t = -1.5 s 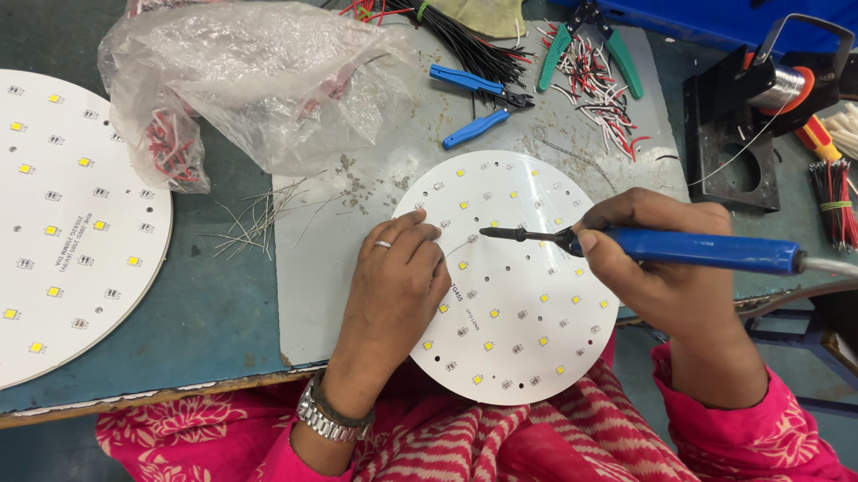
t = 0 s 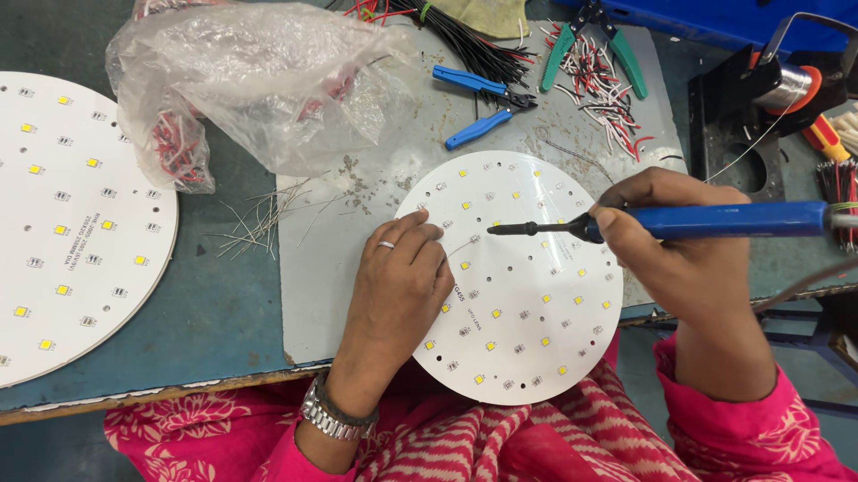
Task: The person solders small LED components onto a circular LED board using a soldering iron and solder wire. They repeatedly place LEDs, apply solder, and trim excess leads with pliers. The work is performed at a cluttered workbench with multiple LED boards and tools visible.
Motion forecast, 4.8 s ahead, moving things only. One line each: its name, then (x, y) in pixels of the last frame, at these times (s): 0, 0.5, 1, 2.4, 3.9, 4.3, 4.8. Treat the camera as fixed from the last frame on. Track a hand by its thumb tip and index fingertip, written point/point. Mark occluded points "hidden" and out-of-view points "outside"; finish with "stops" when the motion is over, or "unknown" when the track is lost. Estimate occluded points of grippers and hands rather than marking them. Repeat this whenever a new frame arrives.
blue soldering iron: (664, 224) outside outside outside stops
blue-handled cutting pliers: (488, 104) (488, 104) (488, 104) (632, 158) (505, 230) (505, 228) (503, 238)
right hand: (603, 211)/(605, 205) outside outside (685, 129)/(703, 49) (565, 237)/(513, 193) (566, 232)/(515, 190) (547, 241)/(507, 211)

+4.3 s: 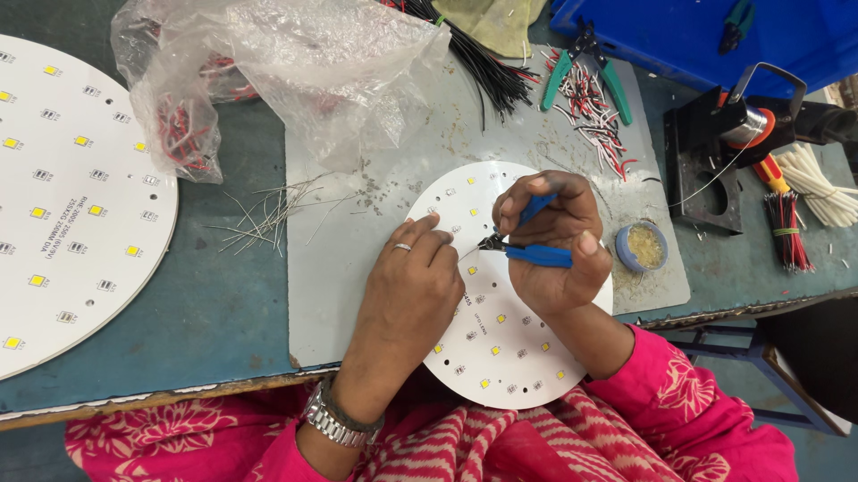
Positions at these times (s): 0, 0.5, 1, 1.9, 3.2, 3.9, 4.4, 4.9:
blue-handled cutting pliers: (526, 233) (524, 242) (655, 250) (707, 276) stops
small round flux tub: (642, 248) (642, 248) (642, 248) (642, 248) (604, 317) (659, 244) stops
short thin silver wire: (468, 254) (468, 253) (468, 255) hidden (590, 329) (479, 311) (402, 298) (435, 291)
left hand: (448, 268)/(448, 251) (448, 269)/(448, 250) (453, 267)/(451, 254) (516, 267)/(515, 260) (580, 347)/(577, 349) (393, 304)/(385, 297) (392, 314)/(385, 307) (420, 310)/(411, 304)
right hand: (590, 238)/(536, 197) (571, 246)/(529, 217) (764, 276)/(690, 204) (668, 301)/(732, 233) (592, 340)/(720, 301) (738, 235)/(841, 216) unknown

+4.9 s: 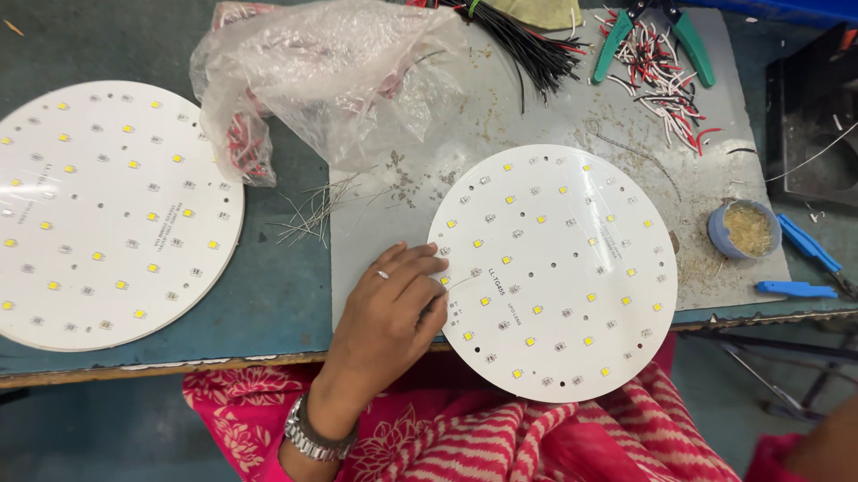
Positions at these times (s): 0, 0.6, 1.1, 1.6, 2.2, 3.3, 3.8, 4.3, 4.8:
blue soldering iron: hidden (644, 299) (626, 300) (606, 309) (624, 299) outside outside hidden hidden
blue-handled cutting pliers: (810, 268) (810, 268) (810, 268) (810, 268) (810, 268) (810, 268) (810, 268) (691, 263) (526, 257)

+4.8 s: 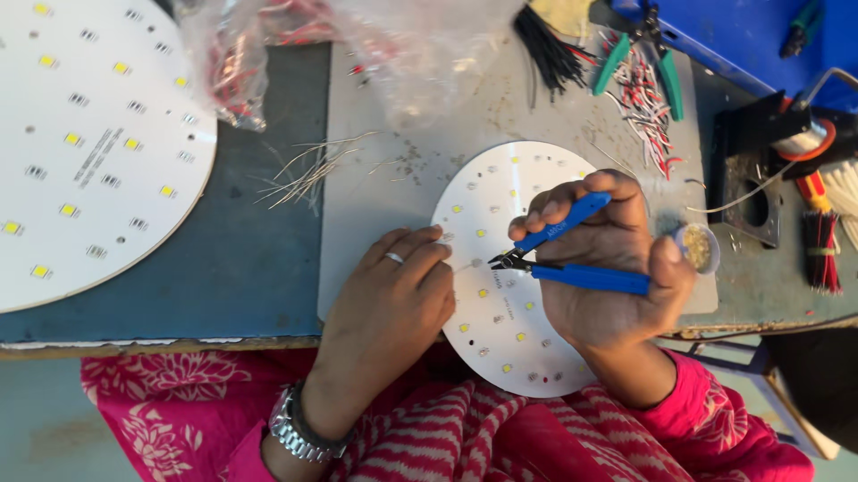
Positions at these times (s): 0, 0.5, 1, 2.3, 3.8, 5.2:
blue-handled cutting pliers: (563, 250) (533, 256) (526, 264) (528, 266) (806, 313) (786, 285)
round white LED board: (534, 268) (534, 268) (534, 268) (534, 268) (534, 268) (520, 285)
short thin silver wire: (465, 268) (459, 265) (459, 266) (459, 264) hidden (565, 237)
left hand: (448, 287)/(438, 278) (444, 291)/(439, 275) (442, 292)/(440, 275) (441, 293)/(440, 275) (450, 281)/(441, 277) (541, 244)/(544, 235)
right hand: (690, 249)/(599, 209) (625, 259)/(564, 224) (603, 272)/(558, 239) (600, 279)/(558, 247) (805, 312)/(797, 279) (563, 406)/(583, 352)

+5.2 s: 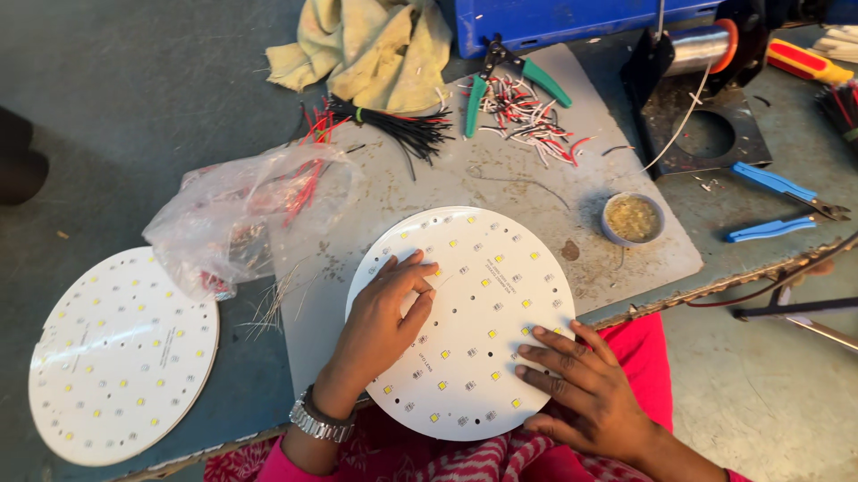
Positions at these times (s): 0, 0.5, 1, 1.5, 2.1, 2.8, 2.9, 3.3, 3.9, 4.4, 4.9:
blue soldering iron: hidden hidden hidden hidden hidden outside outside (793, 70) (635, 179) (597, 192) (594, 193)
short thin silver wire: (448, 278) (467, 253) (485, 230) (485, 231) (483, 232) stops
left hand: (426, 293)/(426, 285) (404, 241)/(400, 233) (473, 236)/(470, 232) (474, 241)/(467, 241) (472, 240)/(465, 242) stops
right hand: (525, 425)/(520, 369) (534, 414)/(538, 372) (616, 334)/(629, 310) (616, 297)/(630, 278) (793, 187)/(819, 155) outside outside outside (581, 185)/(590, 182) (544, 203)/(551, 192) (541, 202)/(549, 195)

